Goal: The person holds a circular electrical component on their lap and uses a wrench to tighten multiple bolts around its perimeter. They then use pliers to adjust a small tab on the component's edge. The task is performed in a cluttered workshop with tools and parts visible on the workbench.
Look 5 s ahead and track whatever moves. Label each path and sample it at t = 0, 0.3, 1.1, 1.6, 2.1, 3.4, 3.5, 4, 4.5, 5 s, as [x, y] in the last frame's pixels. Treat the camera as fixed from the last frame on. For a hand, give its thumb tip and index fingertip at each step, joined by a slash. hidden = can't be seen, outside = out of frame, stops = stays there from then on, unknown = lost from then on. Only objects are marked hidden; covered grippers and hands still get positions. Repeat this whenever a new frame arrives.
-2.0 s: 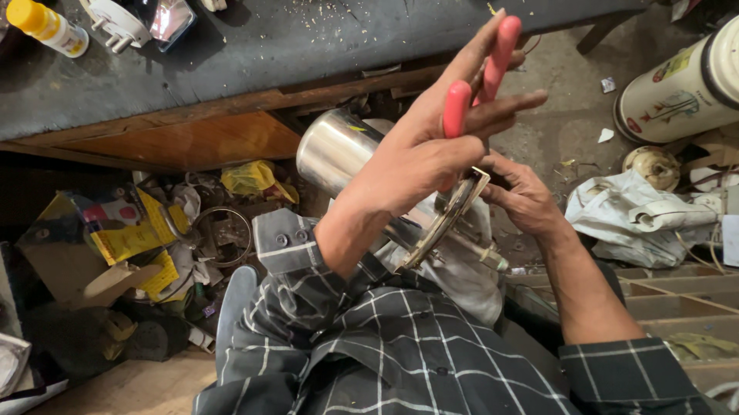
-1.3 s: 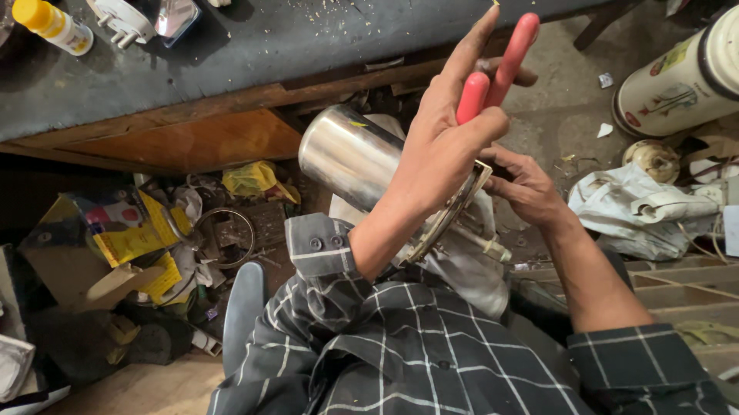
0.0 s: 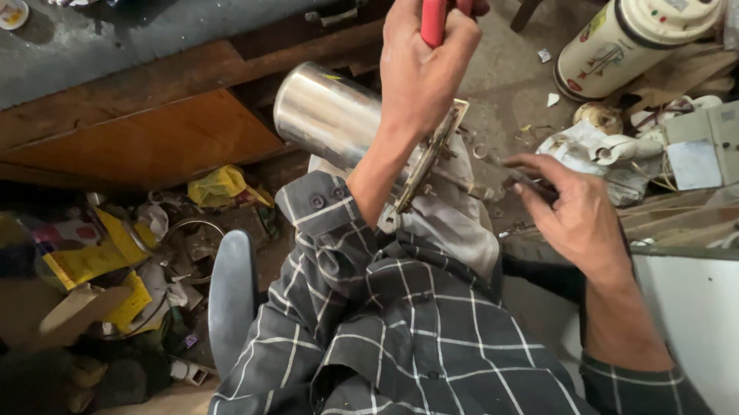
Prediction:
red-handled pliers: [439, 21] [438, 13] [448, 14] [455, 18] [462, 23] [470, 18] [469, 19] [472, 23] [482, 29] [489, 31]
small metal wrench: [520, 176] [474, 170] [439, 197] [482, 115] [491, 118] [445, 193] [444, 193] [490, 119] [447, 194] [457, 197]
left hand: [458, 17]/[465, 5] [462, 9]/[466, 0] [468, 14]/[474, 4] [474, 18]/[477, 3] [483, 24]/[479, 12] [492, 23]/[487, 10] [492, 26]/[486, 12] [493, 29]/[484, 13] [502, 36]/[496, 17] [508, 42]/[498, 12]
right hand: [522, 191]/[518, 167] [485, 199]/[481, 183] [424, 217]/[433, 197] [497, 96]/[478, 111] [508, 97]/[489, 114] [436, 214]/[435, 199] [439, 213]/[436, 197] [505, 96]/[488, 114] [448, 213]/[444, 204] [460, 194]/[449, 185]

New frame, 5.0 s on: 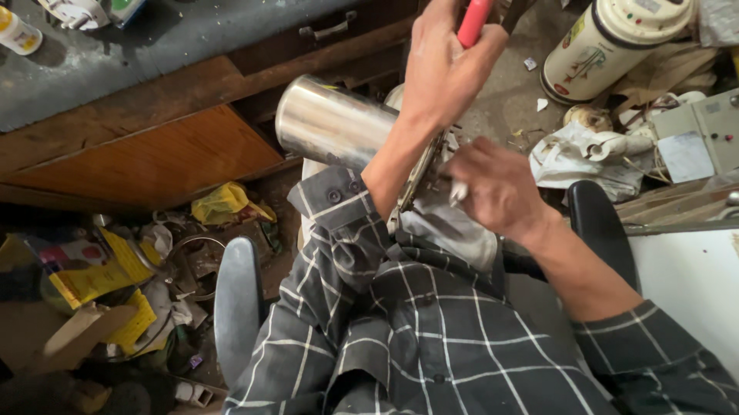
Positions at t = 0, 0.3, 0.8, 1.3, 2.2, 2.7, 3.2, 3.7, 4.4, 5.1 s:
red-handled pliers: [475, 22] [476, 30] [474, 25] [477, 30] [481, 33] [474, 37] [482, 38] [476, 43] [478, 39] [479, 32]
small metal wrench: [456, 184] [473, 119] [448, 188] [462, 184] [442, 192] [498, 124] [442, 195] [476, 158] [459, 200] [447, 193]
left hand: [492, 31]/[482, 4] [489, 43]/[482, 8] [492, 29]/[478, 8] [496, 37]/[476, 16] [499, 42]/[480, 17] [497, 43]/[478, 30] [504, 44]/[484, 24] [502, 47]/[478, 32] [504, 43]/[483, 30] [506, 32]/[483, 38]
right hand: [459, 180]/[447, 174] [483, 97]/[469, 112] [448, 214]/[445, 194] [460, 177]/[457, 170] [437, 213]/[437, 197] [506, 111]/[490, 125] [439, 220]/[434, 204] [464, 160]/[464, 155] [449, 220]/[455, 207] [433, 211]/[439, 197]

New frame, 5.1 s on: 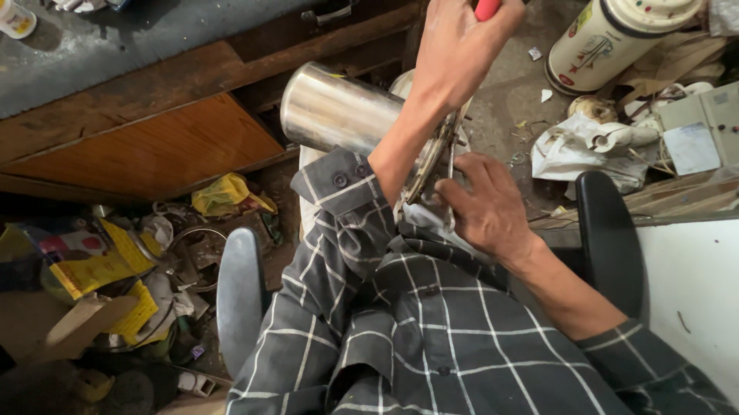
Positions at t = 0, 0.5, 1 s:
small metal wrench: [451, 179] [486, 157] [504, 170]
left hand: [515, 8]/[490, 15] [521, 5]/[499, 13] [524, 5]/[507, 12]
right hand: [437, 197]/[442, 183] [470, 150]/[471, 152] [482, 170]/[477, 167]

